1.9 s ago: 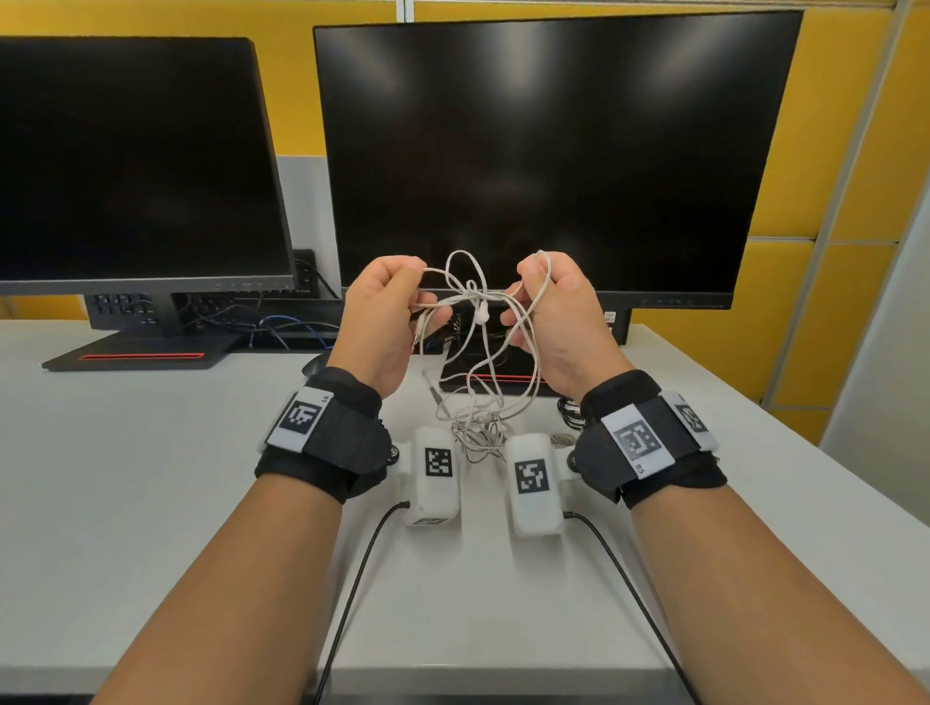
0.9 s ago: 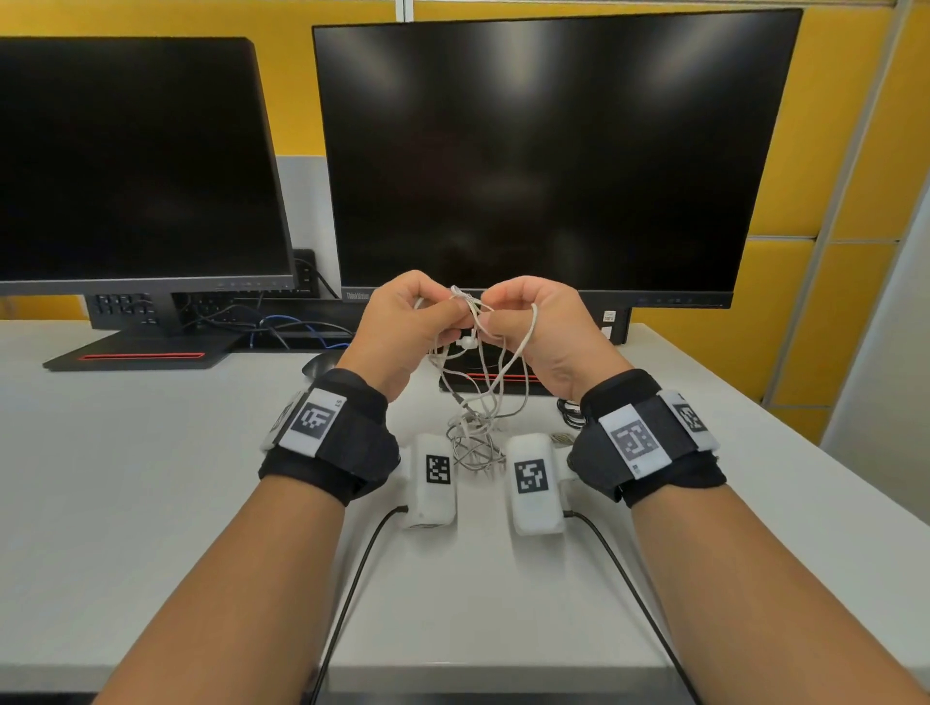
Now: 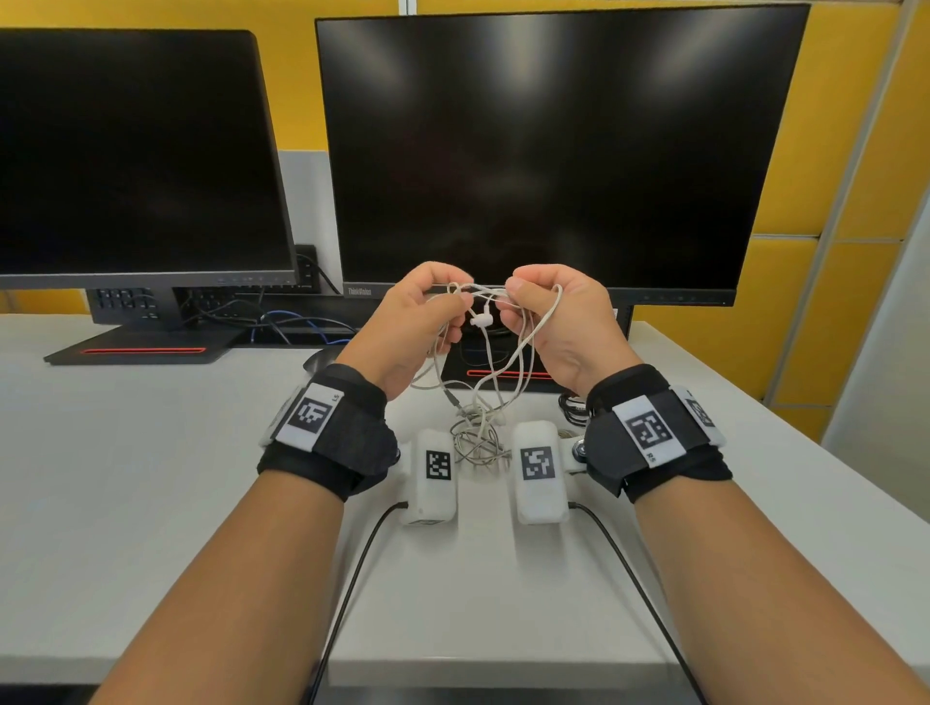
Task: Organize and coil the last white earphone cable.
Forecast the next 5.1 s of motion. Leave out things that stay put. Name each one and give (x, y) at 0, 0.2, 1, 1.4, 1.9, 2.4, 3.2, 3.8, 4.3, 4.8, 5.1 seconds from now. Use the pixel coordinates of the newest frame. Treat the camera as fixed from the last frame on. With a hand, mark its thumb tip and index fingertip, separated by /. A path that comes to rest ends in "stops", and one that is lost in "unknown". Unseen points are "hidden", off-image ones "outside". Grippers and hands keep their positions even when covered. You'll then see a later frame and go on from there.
tangled white earphone cable: (481, 360) (480, 360) (487, 373) (471, 379) (474, 381) (472, 380) (471, 373) (473, 372) (483, 371) (474, 372) (481, 367)
left hand: (465, 296)/(476, 285) (464, 273)/(487, 289) (490, 325)/(492, 324) (457, 302)/(461, 284) (456, 288)/(468, 276) (461, 299)/(472, 287) (456, 281)/(465, 258) (478, 319)/(482, 326) (477, 308)/(487, 335) (452, 283)/(464, 279) (441, 305)/(450, 255)
right hand: (511, 284)/(511, 274) (514, 283)/(510, 271) (519, 280)/(517, 263) (482, 325)/(478, 310) (481, 339)/(466, 353) (486, 353)/(487, 349) (483, 337)/(474, 337) (499, 298)/(490, 293) (504, 286)/(496, 276) (472, 309)/(474, 321) (501, 265)/(474, 318)

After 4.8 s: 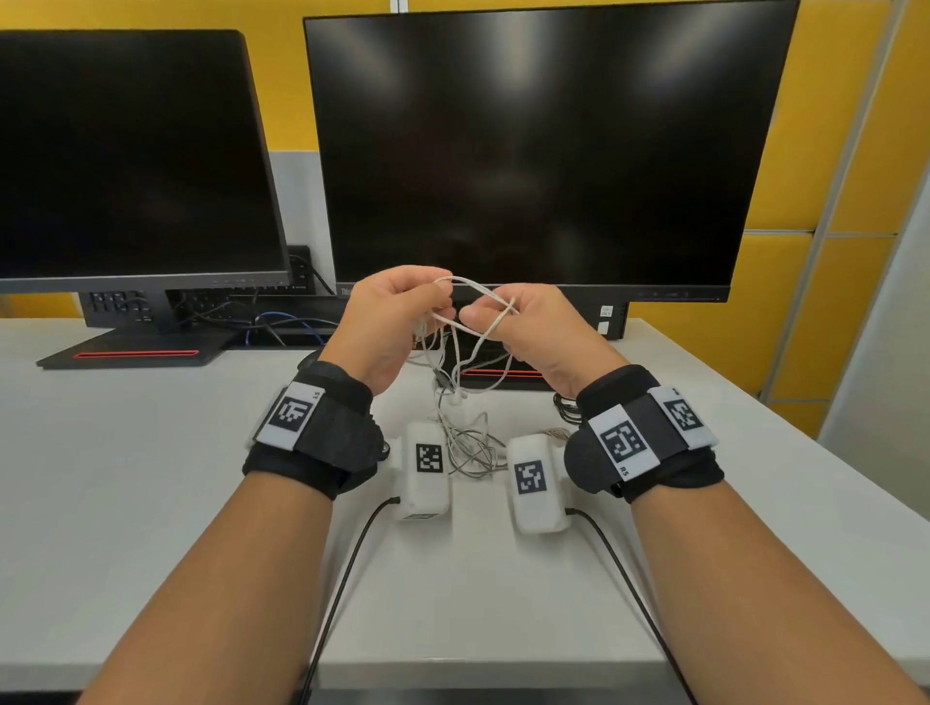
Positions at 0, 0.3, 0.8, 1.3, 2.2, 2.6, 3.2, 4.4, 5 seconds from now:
tangled white earphone cable: (466, 371) (473, 366) (478, 364) (487, 382) (489, 396) (483, 396) (492, 401) (467, 389) (474, 397)
left hand: (443, 282)/(455, 277) (433, 304)/(442, 254) (449, 299)/(454, 296) (463, 312)/(483, 300) (473, 305)/(483, 279) (389, 272)/(402, 279) (524, 364)/(532, 343) (370, 263)/(358, 277) (473, 285)/(482, 307)
right hand: (464, 307)/(466, 320) (492, 264)/(466, 317) (512, 261)/(473, 285) (501, 265)/(473, 291) (470, 288)/(456, 310) (507, 265)/(483, 310) (503, 267)/(503, 265) (498, 278)/(479, 295) (478, 270)/(459, 298)

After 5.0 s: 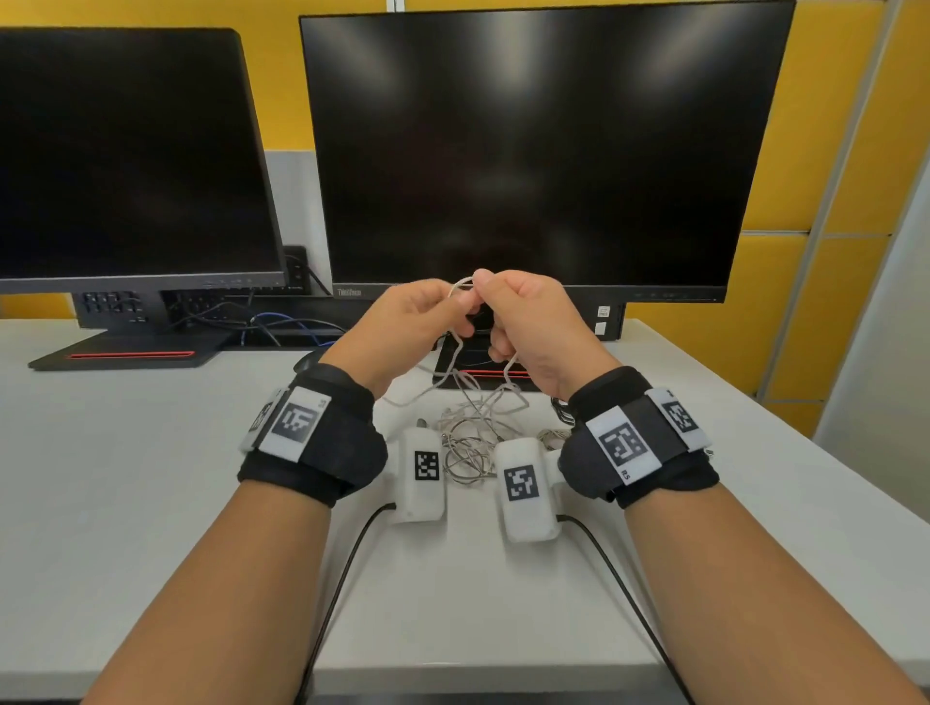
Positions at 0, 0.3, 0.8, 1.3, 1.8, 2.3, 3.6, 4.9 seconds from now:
tangled white earphone cable: (472, 398) (476, 395) (472, 400) (473, 393) (474, 382) (473, 381) (452, 364) (457, 365)
left hand: (471, 285)/(480, 307) (313, 254)/(334, 239) (411, 238)/(395, 222) (388, 222)/(425, 243) (437, 274)/(433, 265) (471, 345)/(476, 334) (445, 266)/(469, 275) (470, 303)/(486, 290)
right hand: (476, 271)/(457, 299) (476, 287)/(462, 315) (483, 282)/(462, 298) (471, 313)/(458, 330) (473, 272)/(458, 277) (496, 246)/(483, 246) (460, 326)/(458, 335) (459, 301)/(450, 313)

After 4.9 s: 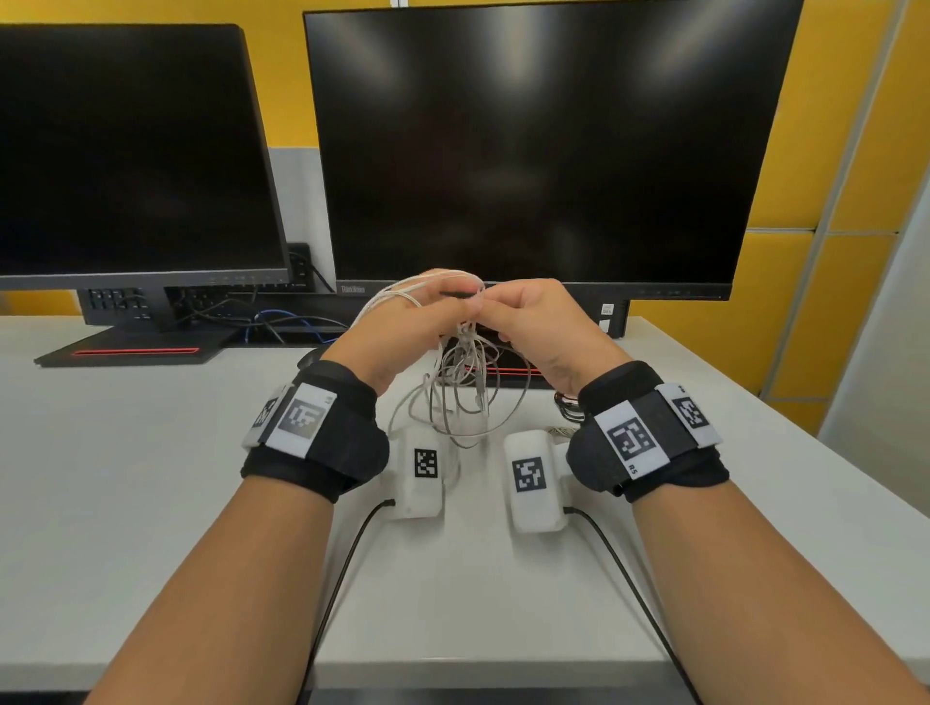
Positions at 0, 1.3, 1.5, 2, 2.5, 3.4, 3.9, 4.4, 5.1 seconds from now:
tangled white earphone cable: (461, 362) (458, 344) (472, 347) (473, 345) (485, 347) (467, 338) (483, 339) (476, 337) (470, 337)
left hand: (473, 300)/(490, 287) (459, 281)/(464, 286) (467, 290)/(471, 302) (470, 317)/(457, 312) (488, 329)/(474, 312) (441, 293)/(447, 284) (464, 329)/(475, 326) (464, 293)/(476, 297) (431, 292)/(439, 266)
right hand: (463, 298)/(454, 310) (484, 290)/(472, 308) (498, 278)/(482, 290) (498, 275)/(484, 289) (503, 266)/(489, 279) (490, 288)/(478, 301) (498, 268)/(487, 280) (490, 272)/(476, 282) (488, 286)/(479, 305)

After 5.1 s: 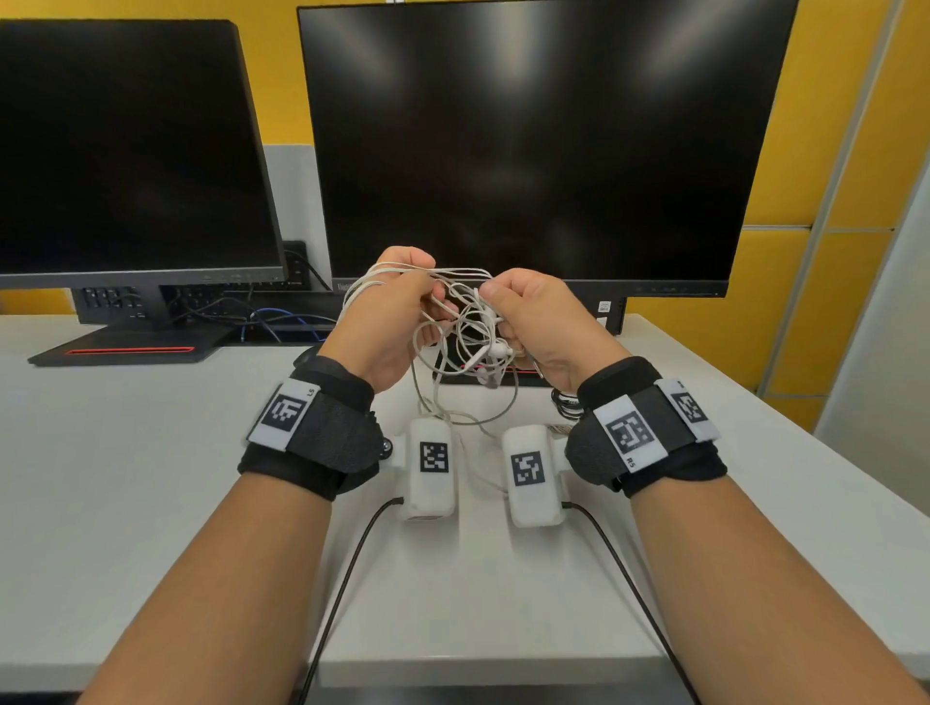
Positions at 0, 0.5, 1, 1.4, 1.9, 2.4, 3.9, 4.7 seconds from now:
tangled white earphone cable: (466, 334) (491, 332) (482, 326) (487, 326) (488, 335) (461, 326) (469, 322) (476, 344)
left hand: (427, 290)/(435, 263) (482, 340)/(473, 298) (481, 308)/(493, 315) (484, 304)/(496, 314) (506, 334)/(510, 337) (452, 294)/(453, 307) (452, 284)/(450, 267) (453, 283)/(466, 288)
right hand: (485, 283)/(475, 302) (507, 264)/(493, 273) (492, 264)/(478, 273) (497, 259)/(483, 268) (494, 260)/(482, 272) (491, 260)/(476, 269) (482, 309)/(482, 301) (493, 270)/(488, 287)

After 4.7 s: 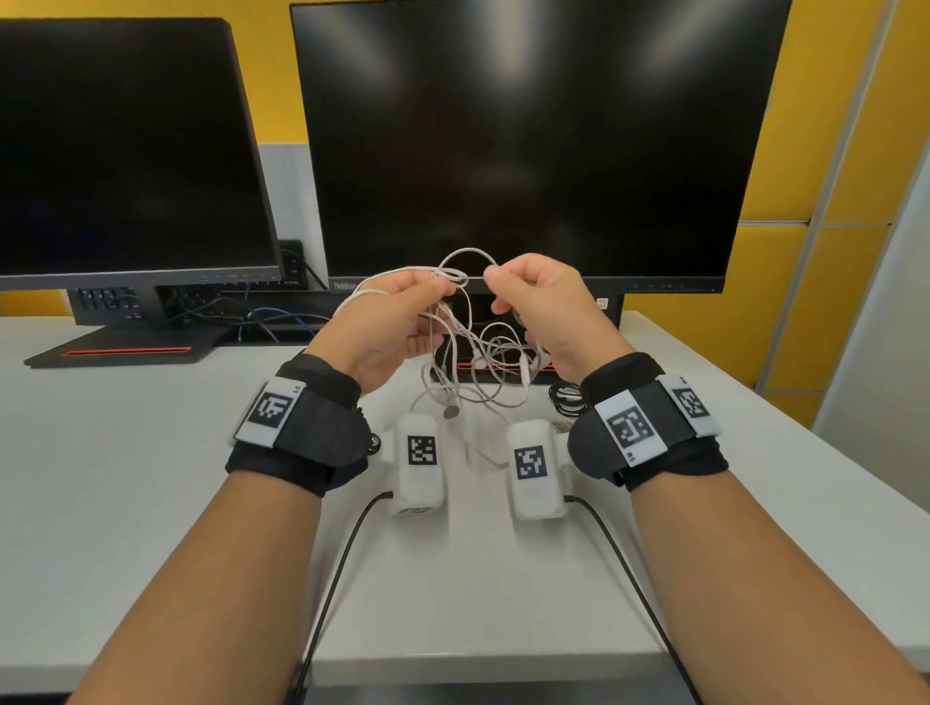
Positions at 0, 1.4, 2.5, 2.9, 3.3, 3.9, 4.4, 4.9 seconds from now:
left hand: (448, 281)/(462, 285) (450, 294)/(457, 310) (438, 280)/(459, 297) (455, 307)/(464, 311) (424, 294)/(439, 285) (456, 296)/(463, 336) (436, 277)/(462, 291) (436, 288)/(453, 256)
right hand: (489, 267)/(484, 284) (474, 301)/(467, 314) (494, 294)/(478, 294) (511, 293)/(484, 282) (498, 302)/(468, 300) (522, 282)/(492, 271) (485, 289)/(476, 287) (455, 303)/(453, 322)

